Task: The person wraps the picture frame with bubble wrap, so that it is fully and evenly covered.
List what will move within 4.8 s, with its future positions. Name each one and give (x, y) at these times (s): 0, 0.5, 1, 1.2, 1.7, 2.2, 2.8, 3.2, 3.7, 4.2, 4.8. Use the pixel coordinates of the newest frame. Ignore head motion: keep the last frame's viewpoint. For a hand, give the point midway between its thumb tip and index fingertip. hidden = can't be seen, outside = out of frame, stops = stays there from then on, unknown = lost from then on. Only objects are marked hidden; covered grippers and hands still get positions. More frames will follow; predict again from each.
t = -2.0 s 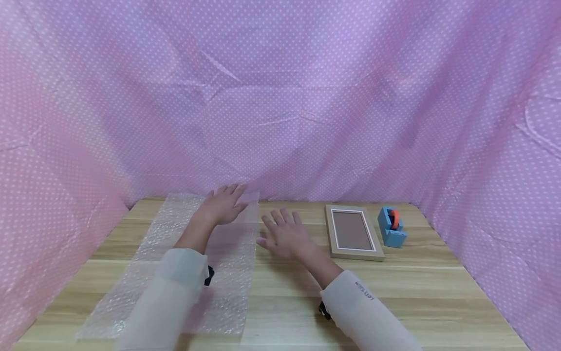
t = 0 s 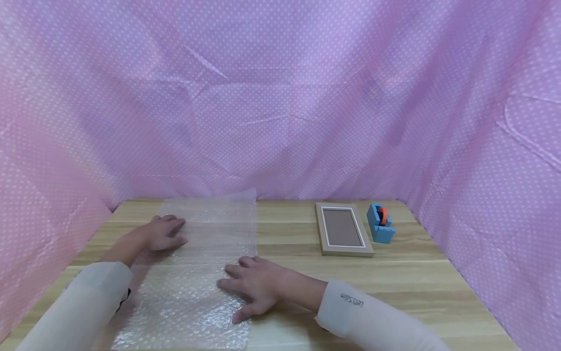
clear bubble wrap sheet: (191, 259) (207, 261) (225, 259) (235, 261) (248, 262) (254, 264) (258, 265) stops
left hand: (179, 232) (191, 235) (202, 239) (206, 241) (211, 249) (210, 256) stops
right hand: (219, 306) (238, 304) (266, 297) (275, 293) (287, 284) (295, 274) (298, 273) (307, 251) (324, 223) (333, 210) (334, 205)

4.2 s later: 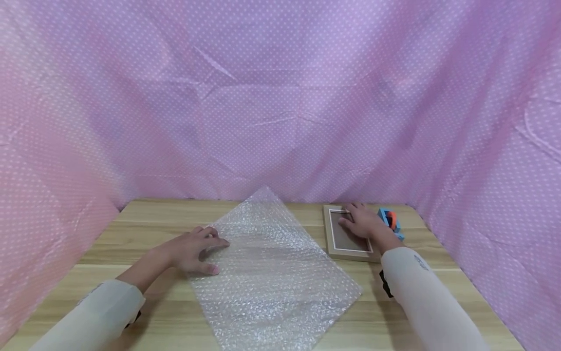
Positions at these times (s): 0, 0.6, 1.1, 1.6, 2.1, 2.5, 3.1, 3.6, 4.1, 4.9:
wooden picture frame: (351, 231) (350, 231) (349, 231) (349, 231) (350, 227) (351, 224) (354, 227) (358, 226) (340, 219) (288, 237)
right hand: (340, 214) (341, 208) (342, 211) (343, 209) (345, 200) (346, 195) (356, 195) (360, 194) (346, 184) (292, 197)

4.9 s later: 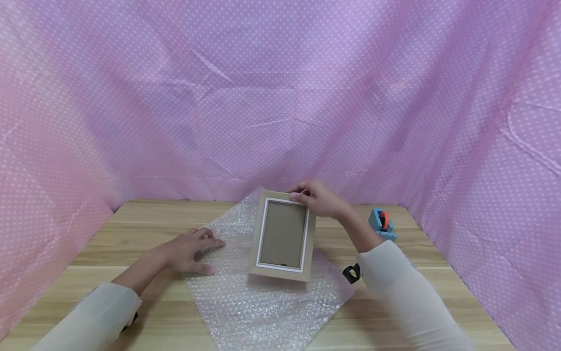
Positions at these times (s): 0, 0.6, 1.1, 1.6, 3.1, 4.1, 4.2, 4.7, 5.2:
wooden picture frame: (284, 235) (262, 257) (258, 269) (258, 271) stops
right hand: (287, 197) (265, 219) (261, 232) (265, 240) (261, 242) (314, 247) (319, 251) (325, 265) (296, 260)

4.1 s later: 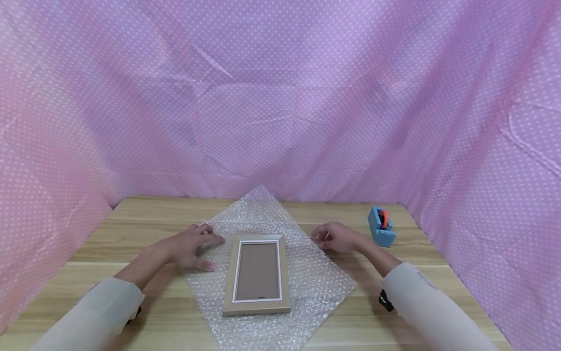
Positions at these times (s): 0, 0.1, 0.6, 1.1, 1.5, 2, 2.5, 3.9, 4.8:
left hand: (215, 257) (215, 257) (215, 257) (215, 257) (215, 257) (215, 257) (188, 241) (238, 231) (265, 246)
right hand: (314, 244) (319, 249) (324, 263) (296, 258) (274, 270) (267, 283) (269, 283) (279, 292) (280, 293)

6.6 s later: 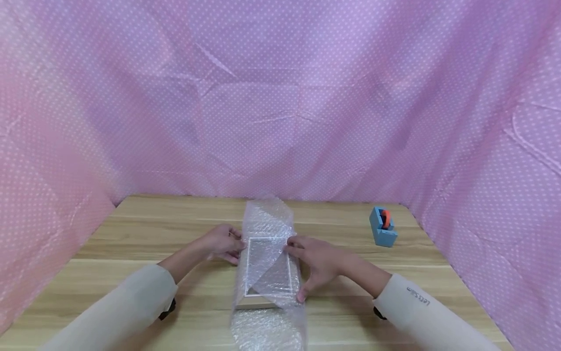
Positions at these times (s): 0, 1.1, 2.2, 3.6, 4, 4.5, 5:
clear bubble wrap sheet: (269, 268) (286, 265) (286, 264) (285, 270) stops
wooden picture frame: (269, 268) (286, 265) stops
left hand: (241, 246) (258, 223) (262, 226) (267, 248) stops
right hand: (288, 274) (295, 266) (295, 267) (296, 262) (306, 227) (306, 235) (296, 237)

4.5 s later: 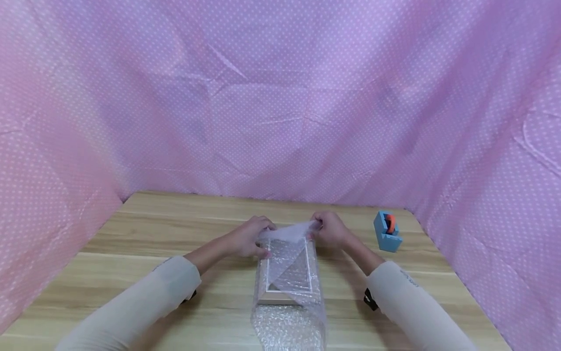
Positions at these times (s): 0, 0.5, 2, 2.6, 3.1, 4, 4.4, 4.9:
left hand: (271, 245) (272, 248) (272, 249) (275, 247) (277, 248) (278, 255) stops
right hand: (310, 236) (300, 238) (294, 249) (294, 249) (294, 249) (312, 298) (311, 315) (308, 295)

